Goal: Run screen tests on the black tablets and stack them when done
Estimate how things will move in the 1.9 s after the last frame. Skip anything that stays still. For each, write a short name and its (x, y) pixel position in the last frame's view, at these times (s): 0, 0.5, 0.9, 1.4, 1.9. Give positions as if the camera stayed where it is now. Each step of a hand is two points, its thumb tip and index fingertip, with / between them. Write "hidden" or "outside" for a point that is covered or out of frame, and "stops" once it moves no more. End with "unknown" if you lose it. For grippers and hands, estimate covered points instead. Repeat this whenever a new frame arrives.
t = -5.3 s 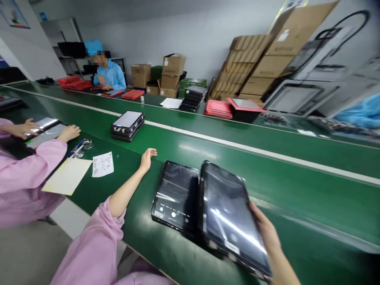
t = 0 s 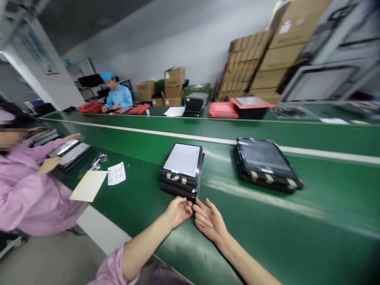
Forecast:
black tablet with white screen: (183, 161) (204, 228) (204, 229) (286, 278) (278, 268)
black tablet with white screen: (180, 186) (187, 195) (194, 205) (207, 222) (207, 222)
left hand: (188, 199)/(186, 202) (156, 213)/(161, 224) (168, 204)/(171, 198) (249, 262)/(235, 222) (169, 206)/(177, 196)
right hand: (203, 199)/(200, 205) outside (251, 247)/(237, 218) outside outside/(285, 249)

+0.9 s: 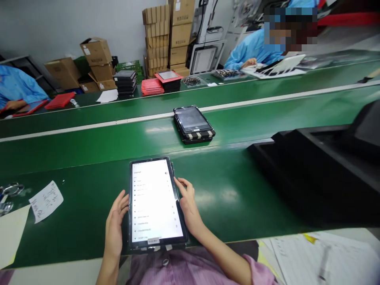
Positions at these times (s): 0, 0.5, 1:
black tablet with white screen: (155, 201) (201, 201) (197, 198)
black tablet with white screen: (137, 191) (148, 201) (148, 201)
left hand: (115, 204)/(123, 191) (176, 217)/(169, 185) (116, 205)/(127, 187)
right hand: (182, 196)/(173, 178) (247, 203)/(233, 179) (200, 208)/(199, 182)

